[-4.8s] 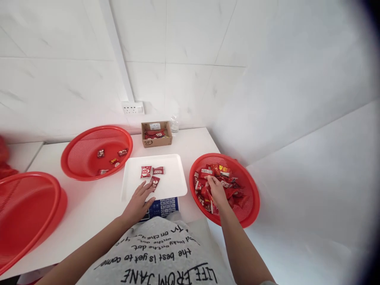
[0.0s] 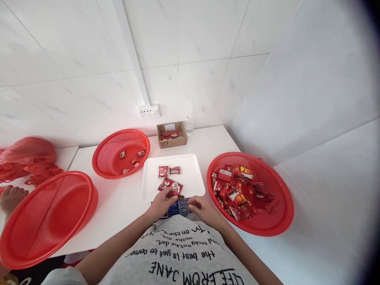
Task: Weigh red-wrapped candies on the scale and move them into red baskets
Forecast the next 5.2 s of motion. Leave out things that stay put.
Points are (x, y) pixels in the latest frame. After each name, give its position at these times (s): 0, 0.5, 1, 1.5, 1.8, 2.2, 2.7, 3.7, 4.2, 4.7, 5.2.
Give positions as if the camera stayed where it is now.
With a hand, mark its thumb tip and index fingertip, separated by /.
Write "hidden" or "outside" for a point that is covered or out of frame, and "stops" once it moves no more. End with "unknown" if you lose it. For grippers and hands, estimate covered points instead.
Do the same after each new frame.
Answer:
red plastic basket: (47, 217) (47, 217) (47, 217) (47, 217) (47, 217) (47, 217) (47, 217) (47, 217) (47, 217) (24, 219) (13, 195)
red and gold candy packet: (171, 194) (173, 177) stops
left hand: (178, 196)/(178, 194) (171, 182)/(169, 173) (176, 191)/(177, 179) (167, 183)/(166, 171) (162, 187)/(162, 173) (165, 183)/(163, 171) (175, 187)/(171, 167) (147, 169)/(142, 160) (111, 171)/(88, 172) (95, 179)/(75, 175) (79, 187)/(81, 171)
right hand: (188, 206)/(188, 206) (190, 206)/(189, 203) (190, 207)/(188, 204) (208, 193)/(206, 190) (214, 199)/(214, 192) (212, 195)/(213, 189) stops

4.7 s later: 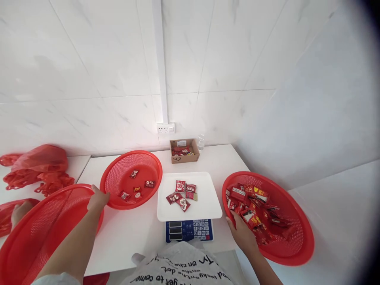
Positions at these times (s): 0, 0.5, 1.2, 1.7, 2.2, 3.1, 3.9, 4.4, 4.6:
red plastic basket: (50, 234) (44, 206) (128, 168) stops
square red-and-white candy packet: (180, 186) (180, 186) (180, 186) (180, 186) (180, 186) (160, 169) (124, 172) stops
dark red candy with white lettering: (191, 188) (191, 188) (191, 188) (191, 188) (191, 188) (191, 188) (192, 190) (135, 168) (135, 176)
small dark red candy: (173, 198) (173, 198) (173, 198) (173, 198) (173, 195) (145, 172) stops
left hand: (110, 191)/(91, 186) (94, 199)/(97, 182) (105, 201)/(118, 190) (146, 189)/(148, 183) (169, 200)/(175, 194) (157, 176)/(162, 171) (188, 196)/(193, 192) (139, 167)/(137, 163) (169, 198)/(176, 192)

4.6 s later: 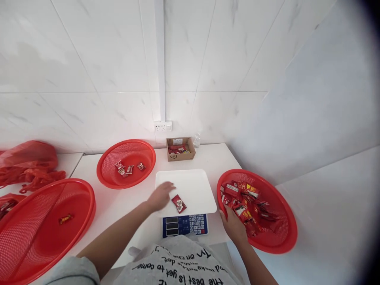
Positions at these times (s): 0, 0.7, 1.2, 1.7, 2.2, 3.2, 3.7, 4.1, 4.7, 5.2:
red candy packet with white emblem: (179, 203) (135, 169) (133, 181) stops
long red snack packet: hidden hidden hidden hidden hidden (235, 195) (169, 193) (168, 198) (163, 199) (181, 213)
square red-and-white candy packet: hidden hidden hidden hidden hidden hidden (179, 198) (182, 206) (189, 192) (188, 189)
left hand: (167, 195)/(174, 189) (147, 177)/(146, 169) (139, 192)/(140, 187) (160, 208)/(160, 196) (166, 211)/(167, 200) (179, 209)/(180, 200) (184, 196)/(182, 191) (182, 207)/(180, 204) (174, 207)/(170, 202) (181, 220)/(179, 224)
right hand: (222, 210)/(224, 205) (222, 210)/(224, 205) (224, 207)/(223, 204) (240, 207)/(246, 196) (222, 201)/(229, 193) (243, 199)/(240, 194) (185, 215)/(182, 201) (185, 205)/(188, 209) (190, 198)/(192, 194) (187, 205)/(187, 210)

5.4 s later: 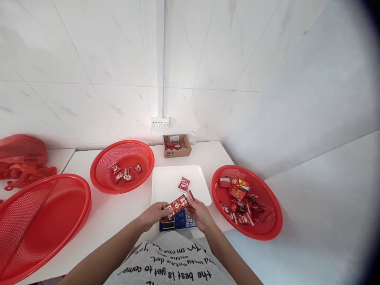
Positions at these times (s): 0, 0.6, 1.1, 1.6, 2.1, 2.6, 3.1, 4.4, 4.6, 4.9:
long red snack packet: (178, 205) (169, 182) stops
left hand: (176, 208)/(173, 213) (171, 188)/(171, 187) (171, 192)/(166, 187) (180, 199)/(176, 196) (178, 197)/(175, 195) (180, 195)/(176, 193) (181, 196)/(178, 195) (184, 202)/(181, 201) stops
right hand: (187, 196)/(186, 200) (209, 202)/(208, 202) (229, 204)/(227, 202) (232, 202)/(232, 194) (225, 195)/(225, 187) (232, 188)/(234, 180) (239, 189)/(238, 186) (231, 207)/(226, 194) (233, 197)/(236, 186) (229, 202)/(232, 189)

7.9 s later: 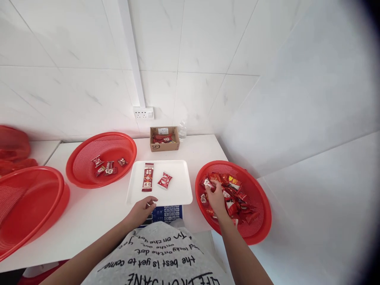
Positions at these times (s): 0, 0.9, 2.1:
long red snack packet: (148, 177) (149, 173) (156, 181)
red candy packet with white emblem: (208, 184) (171, 190) (171, 190)
left hand: (156, 204)/(158, 202) (160, 188)/(159, 177) (158, 198)/(158, 188)
right hand: (207, 185)/(209, 179) (226, 206)/(231, 197) (225, 202)/(223, 196)

